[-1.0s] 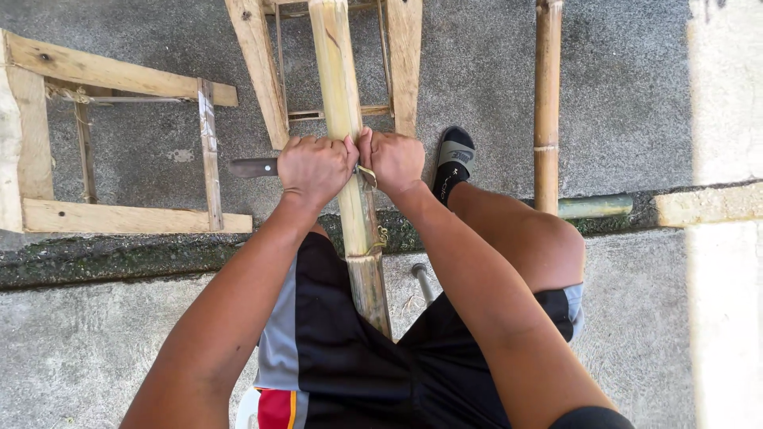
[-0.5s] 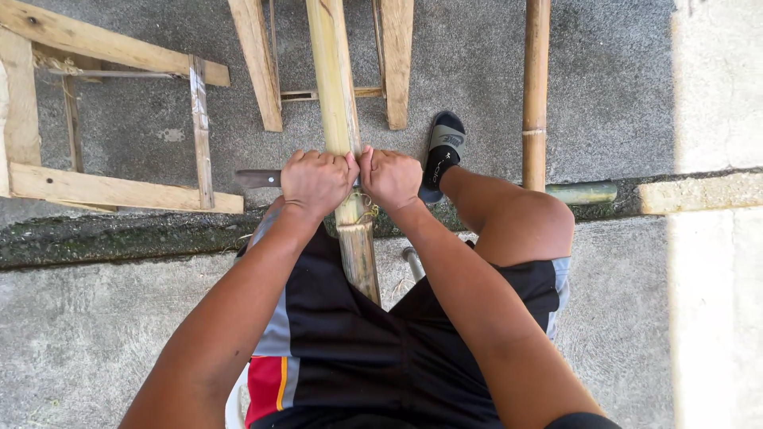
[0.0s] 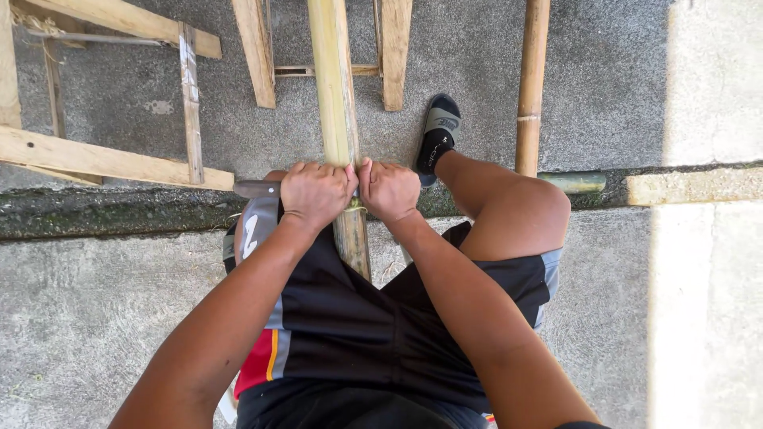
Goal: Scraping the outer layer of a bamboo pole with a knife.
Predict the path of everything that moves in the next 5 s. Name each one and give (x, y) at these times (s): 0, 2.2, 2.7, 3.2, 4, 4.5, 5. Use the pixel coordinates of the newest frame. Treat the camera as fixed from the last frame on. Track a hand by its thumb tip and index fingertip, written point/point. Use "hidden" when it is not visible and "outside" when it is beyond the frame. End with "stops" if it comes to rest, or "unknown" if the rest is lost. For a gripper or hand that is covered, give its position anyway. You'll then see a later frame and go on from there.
knife with dark wooden handle: (355, 192) outside outside outside outside outside outside
right hand: (365, 160)/(371, 181) outside unknown

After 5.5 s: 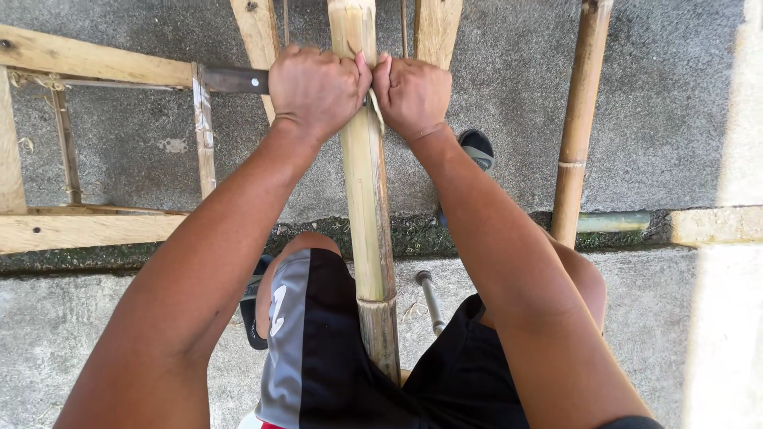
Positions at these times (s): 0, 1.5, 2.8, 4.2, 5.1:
knife with dark wooden handle: (367, 98) (374, 162) (366, 143) (363, 110) (367, 178)
left hand: (364, 55)/(336, 88) (373, 131)/(347, 156) (362, 105)/(336, 137) (360, 73)/(332, 104) (364, 147)/(341, 170)
right hand: (382, 52)/(391, 87) (389, 129)/(395, 153) (380, 107)/(386, 134) (378, 76)/(385, 105) (381, 147)/(387, 167)

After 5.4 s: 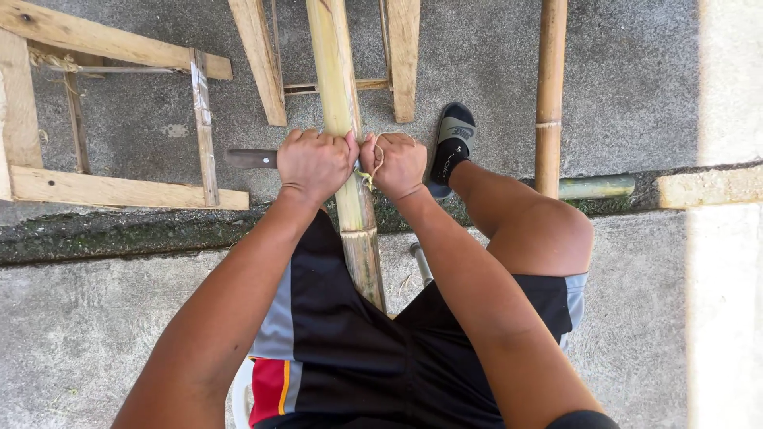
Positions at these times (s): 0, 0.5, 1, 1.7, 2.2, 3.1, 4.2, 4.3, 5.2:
knife with dark wooden handle: (356, 164) (359, 184) (360, 209) (354, 123) (353, 108) (358, 144) (362, 174) (363, 178) (364, 198)
left hand: (352, 134)/(333, 158) (356, 159)/(337, 180) (354, 183)/(338, 206) (347, 89)/(329, 119) (346, 75)/(326, 108) (351, 112)/(333, 139) (355, 145)/(339, 171) (355, 150)/(339, 177) (358, 170)/(341, 197)
right hand: (369, 134)/(375, 154) (370, 159)/(378, 179) (367, 182)/(378, 201) (365, 85)/(373, 113) (364, 71)/(373, 97) (368, 108)/(376, 131) (373, 141)/(380, 163) (373, 146)/(380, 168) (370, 165)/(383, 187)

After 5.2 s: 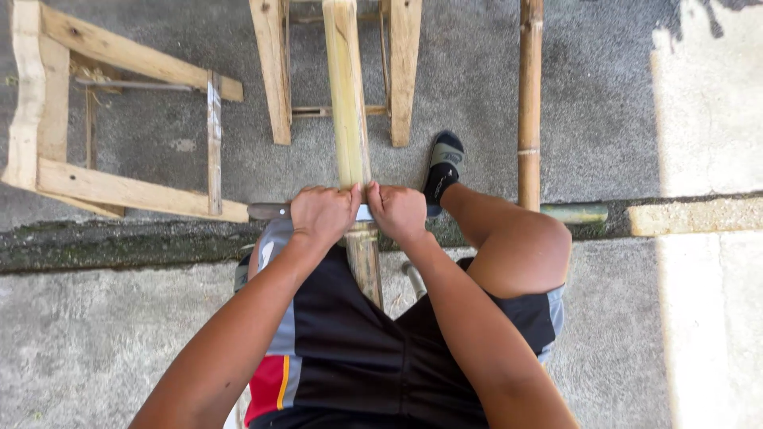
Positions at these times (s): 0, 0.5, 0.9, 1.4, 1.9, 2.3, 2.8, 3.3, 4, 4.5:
knife with dark wooden handle: (362, 212) (365, 110) (359, 9) (358, 4) (359, 13) (359, 33) (359, 65) (360, 97) (367, 173) (371, 202)
left hand: (358, 187)/(342, 212) (364, 80)/(343, 115) outside/(332, 12) outside outside/(337, 2) outside/(332, 33) (353, 36)/(334, 67) (356, 68)/(337, 94) (364, 148)/(347, 168) (368, 176)/(351, 198)
right hand: (369, 183)/(380, 204) (375, 76)/(382, 102) outside/(379, 6) outside outside/(378, 6) outside/(376, 27) (367, 32)/(374, 59) (371, 67)/(378, 92) (378, 146)/(383, 165) (378, 175)/(387, 195)

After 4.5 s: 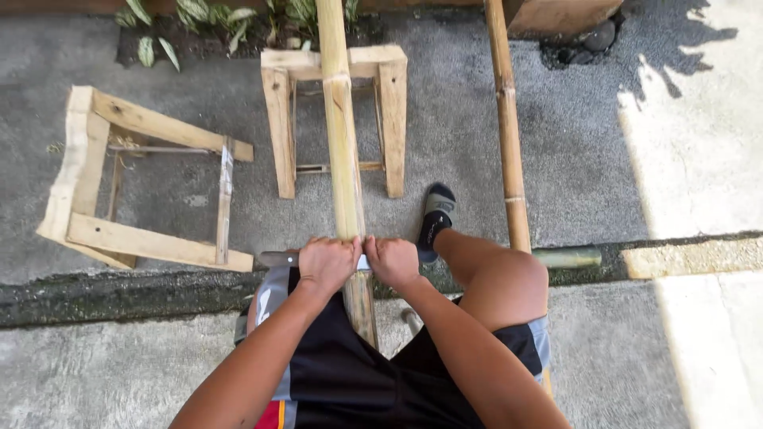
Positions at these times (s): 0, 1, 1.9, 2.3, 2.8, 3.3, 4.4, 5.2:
knife with dark wooden handle: (361, 261) (348, 76) (344, 90) (342, 96) (346, 108) (346, 136) (361, 226) (366, 229)
left hand: (358, 237)/(343, 257) (345, 47)/(328, 69) (340, 61)/(323, 85) (339, 69)/(322, 93) (342, 82)/(325, 106) (343, 109)/(327, 131) (361, 204)/(344, 220) (367, 198)/(350, 234)
right hand: (368, 236)/(377, 253) (358, 47)/(363, 73) (352, 61)/(358, 87) (351, 68)/(357, 92) (354, 79)/(359, 103) (354, 109)/(360, 131) (372, 201)/(376, 220) (378, 188)/(390, 192)

